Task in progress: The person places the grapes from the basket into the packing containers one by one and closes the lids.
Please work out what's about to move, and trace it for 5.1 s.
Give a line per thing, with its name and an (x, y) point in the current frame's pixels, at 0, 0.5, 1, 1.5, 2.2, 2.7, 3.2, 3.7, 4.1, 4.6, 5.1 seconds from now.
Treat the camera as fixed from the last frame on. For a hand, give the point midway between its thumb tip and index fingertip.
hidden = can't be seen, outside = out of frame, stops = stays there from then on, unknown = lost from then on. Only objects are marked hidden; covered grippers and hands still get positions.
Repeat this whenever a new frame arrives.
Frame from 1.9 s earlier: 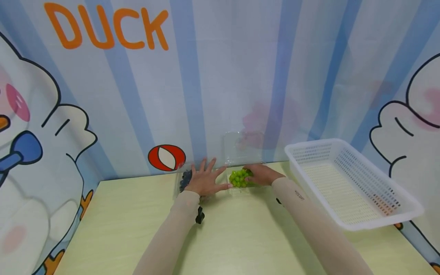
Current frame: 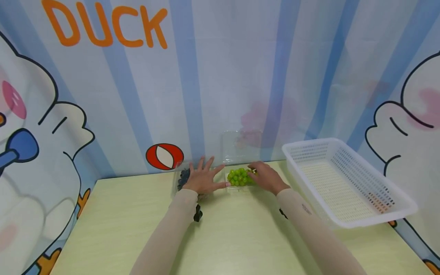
right hand: (244, 168) (248, 171) (252, 171) (257, 169) (263, 171) (264, 174) stops

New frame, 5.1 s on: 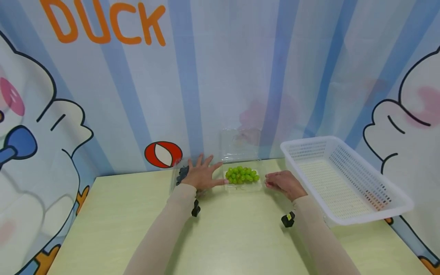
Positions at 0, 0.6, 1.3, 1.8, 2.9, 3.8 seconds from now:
left hand: (225, 168) (223, 153) (220, 140) stops

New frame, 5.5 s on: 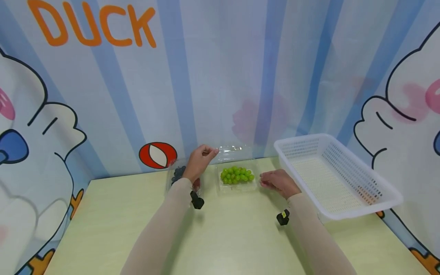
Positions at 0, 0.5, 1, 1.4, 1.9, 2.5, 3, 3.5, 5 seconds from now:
left hand: (217, 152) (217, 156) (218, 162) (218, 165) (219, 167) stops

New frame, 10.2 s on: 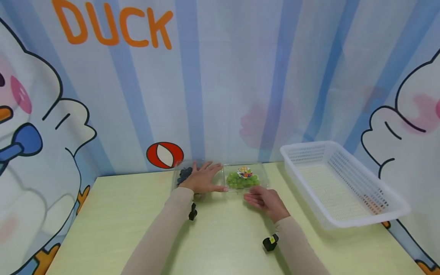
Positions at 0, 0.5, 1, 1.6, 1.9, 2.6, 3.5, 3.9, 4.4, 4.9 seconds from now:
right hand: (247, 186) (237, 186) (229, 186) (224, 184) stops

